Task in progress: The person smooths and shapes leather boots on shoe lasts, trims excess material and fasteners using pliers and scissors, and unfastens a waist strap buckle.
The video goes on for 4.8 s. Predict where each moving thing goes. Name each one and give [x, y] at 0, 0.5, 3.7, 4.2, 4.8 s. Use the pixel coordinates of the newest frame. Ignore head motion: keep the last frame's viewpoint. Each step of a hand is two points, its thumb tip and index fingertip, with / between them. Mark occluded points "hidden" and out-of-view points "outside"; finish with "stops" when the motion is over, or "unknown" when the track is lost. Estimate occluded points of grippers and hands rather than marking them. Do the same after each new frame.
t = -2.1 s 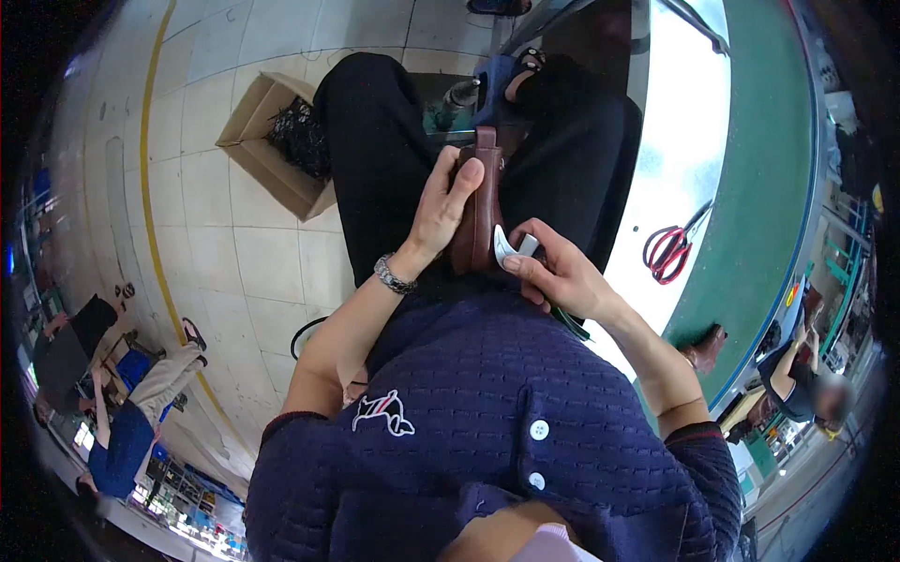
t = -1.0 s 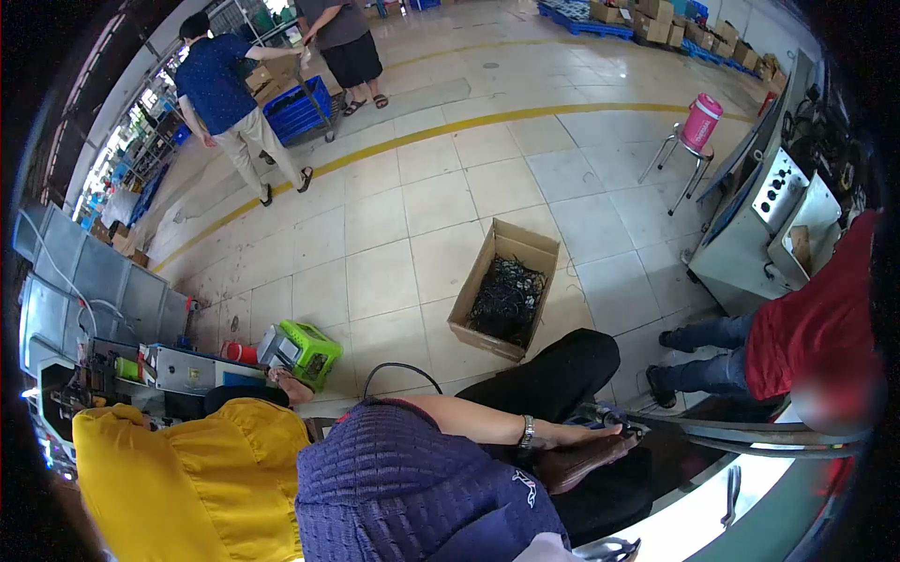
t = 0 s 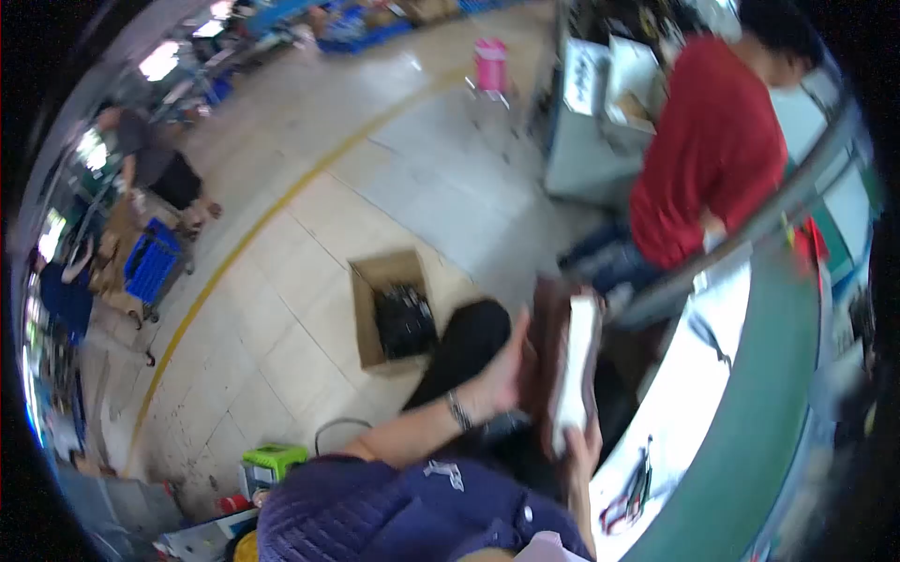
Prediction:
brown leather ankle boot: [562, 365] [520, 404] outside stops
brown leather ankle boot: hidden hidden hidden [733, 423] [589, 399]
left hand: [525, 310]/[574, 339] [544, 356]/[570, 362] unknown
right hand: [564, 427]/[572, 398] [534, 432]/[559, 400] unknown

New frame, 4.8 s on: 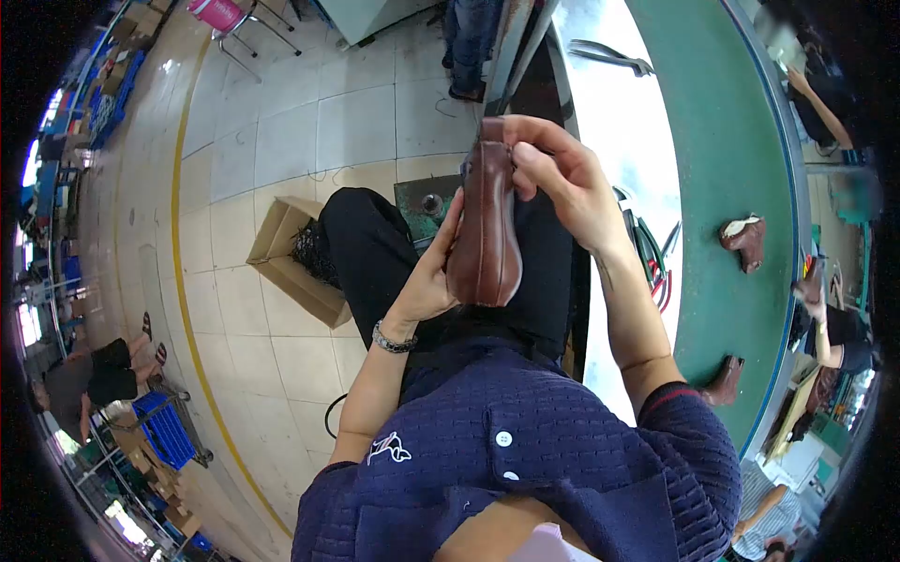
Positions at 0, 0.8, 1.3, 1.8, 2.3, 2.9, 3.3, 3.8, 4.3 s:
brown leather ankle boot: [485, 225] [460, 226] [676, 171] [677, 194] [676, 188] [502, 248] [448, 304] [441, 324] [413, 287]
left hand: [494, 287]/[456, 187] [457, 223]/[460, 190] [635, 223]/[673, 156] [694, 207]/[670, 161] [685, 189]/[674, 158] [489, 231]/[527, 212] [434, 295]/[445, 249] [445, 303]/[443, 295] [389, 242]/[413, 240]
right hand: [516, 152]/[500, 137] [506, 246]/[494, 208] [709, 187]/[689, 170] [710, 215]/[701, 205] [701, 203]/[703, 198] [541, 309]/[541, 226] [465, 325]/[465, 260] [444, 345]/[444, 279] [455, 356]/[460, 267]

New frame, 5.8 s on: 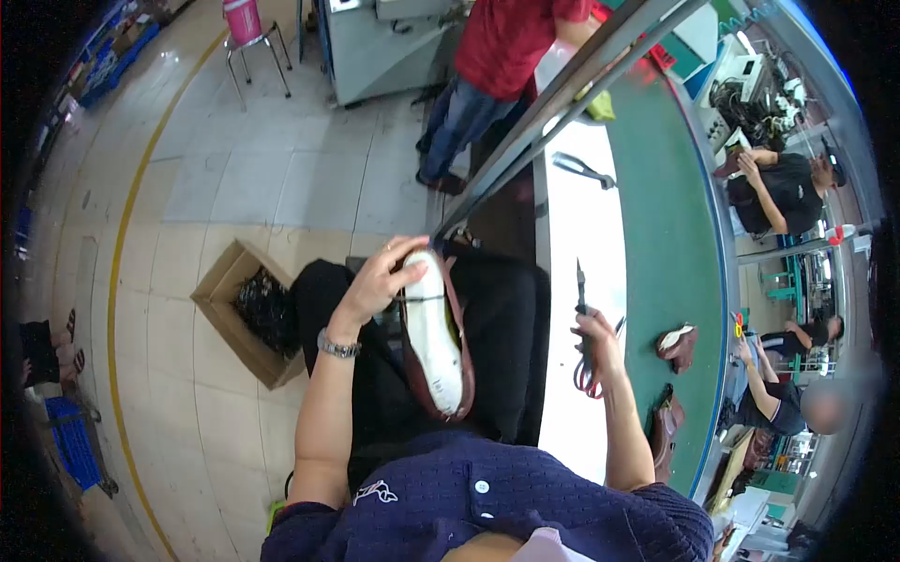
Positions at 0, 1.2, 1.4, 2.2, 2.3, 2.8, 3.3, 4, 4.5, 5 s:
brown leather ankle boot: [437, 334] [421, 330] [420, 330] [425, 331] [425, 333] [424, 333] [427, 331] [428, 332] [430, 337] [477, 277]
green-handled lasting pliers: [582, 306] [469, 303] [468, 297] [470, 300] [472, 297] [478, 221] [452, 265] [441, 263] [509, 218] [537, 285]
left hand: [423, 268]/[427, 244] [413, 259]/[424, 241] [413, 257]/[424, 241] [415, 262]/[424, 242] [413, 256]/[422, 243] [414, 259]/[420, 243] [414, 262]/[419, 245] [401, 289]/[402, 259] [441, 322]/[428, 292] [469, 352]/[452, 247]
right hand: [580, 322]/[576, 310] [459, 295]/[452, 282] [462, 296]/[455, 277] [464, 311]/[458, 273] [469, 310]/[460, 273] [464, 268]/[464, 195] [461, 291]/[449, 232] [459, 285]/[444, 220] [496, 271]/[497, 196] [487, 368]/[510, 276]

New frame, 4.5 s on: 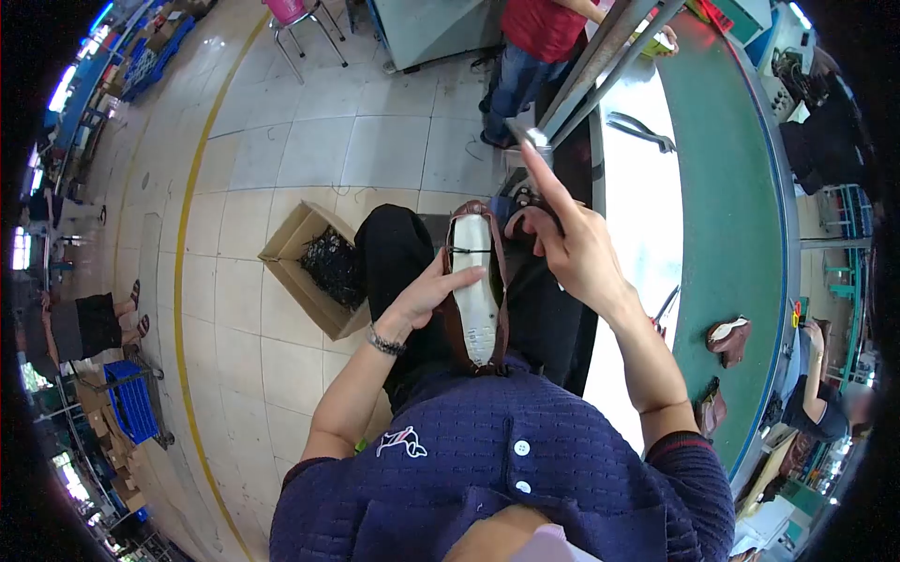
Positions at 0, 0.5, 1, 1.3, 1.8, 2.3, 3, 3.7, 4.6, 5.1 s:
brown leather ankle boot: [475, 288] [512, 231] [623, 232] [684, 243] [676, 231] [674, 252] [679, 252] [683, 252] [705, 267] [701, 273]
green-handled lasting pliers: [541, 176] [568, 240] [664, 263] [703, 279] [704, 264] [704, 283] [686, 316] [689, 314] [650, 332] [650, 332]
left hand: [484, 273]/[477, 246] [507, 302]/[491, 203] [595, 284]/[612, 203] [648, 283]/[684, 216] [705, 207]/[689, 208] [720, 236]/[698, 225] [704, 223]/[692, 225] [712, 224]/[694, 224] [735, 239]/[722, 247] [727, 260]/[709, 251]
right hand: [530, 226]/[526, 155] [516, 317]/[542, 230] [618, 301]/[652, 244] [673, 289]/[701, 259] [693, 275]/[712, 247] [691, 308]/[692, 281] [699, 288]/[683, 295] [696, 294]/[698, 290] [707, 303]/[697, 287] [703, 293]/[701, 303]

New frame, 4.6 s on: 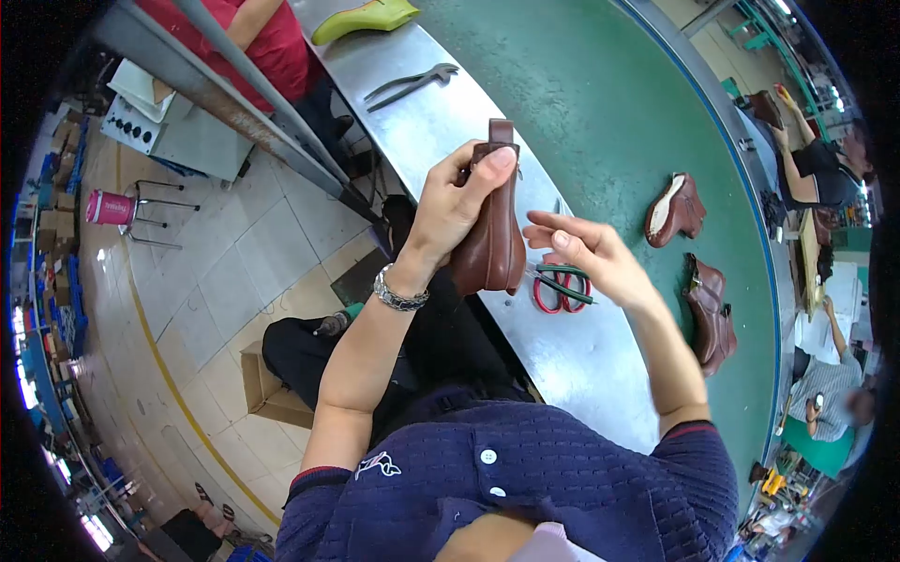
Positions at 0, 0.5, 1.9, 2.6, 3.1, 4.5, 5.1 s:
brown leather ankle boot: [491, 222] [503, 235] [389, 310] [342, 370] [342, 371] [341, 368] [343, 360]
green-handled lasting pliers: [560, 281] [560, 281] [560, 281] [560, 281] [481, 226] [491, 218] [491, 218]
red-handled scissors: [561, 281] [561, 281] [561, 281] [561, 281] [561, 281] [355, 410] [382, 405]
black zip tie: hidden hidden [406, 395] [302, 361] [298, 364] [293, 368] hidden
left hand: [504, 152]/[509, 168] [527, 177]/[507, 178] [347, 378]/[315, 318] [321, 381]/[318, 358] [319, 382]/[312, 360] [286, 373]/[270, 357] [293, 375]/[274, 362]
right hand: [543, 246]/[533, 224] [512, 254]/[535, 253] [397, 394]/[387, 319] [455, 301]/[457, 269] [486, 235]/[475, 217] [344, 405]/[375, 436] [382, 399]/[391, 399]

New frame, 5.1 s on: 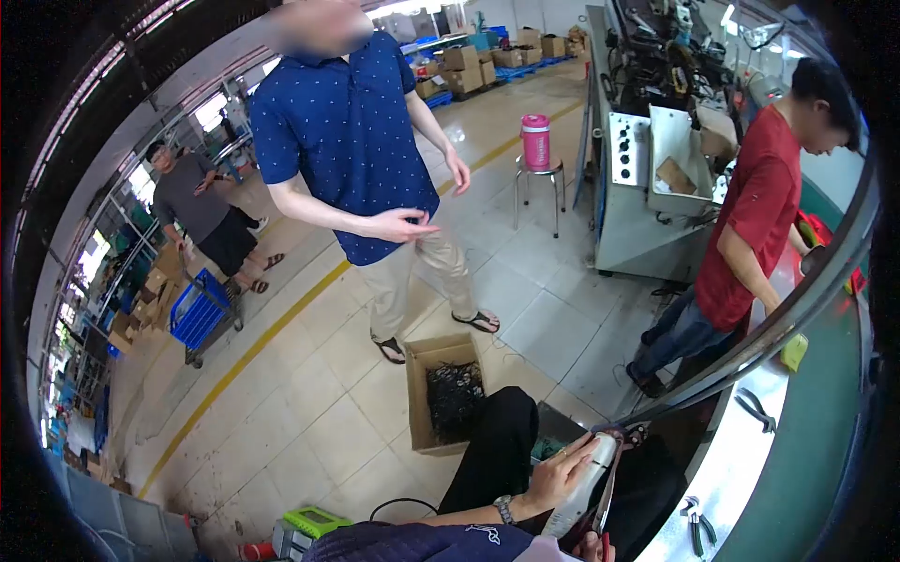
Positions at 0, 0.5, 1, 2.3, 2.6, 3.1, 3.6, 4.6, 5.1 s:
red-handled scissors: [600, 541] outside outside stops
black waist strap with buckle: hidden hidden hidden outside outside [518, 540] [468, 522] [517, 492] [570, 421]
left hand: [590, 460]/[597, 441] [586, 465]/[590, 454] [482, 392]/[477, 376] outside/[522, 557] outside/[520, 558] [522, 532]/[528, 540] [456, 474]/[469, 480] [501, 372]/[496, 377] [578, 349]/[596, 355]
right hand: [601, 538]/[588, 539] outside [631, 543]/[644, 530] outside outside outside outside outside outside

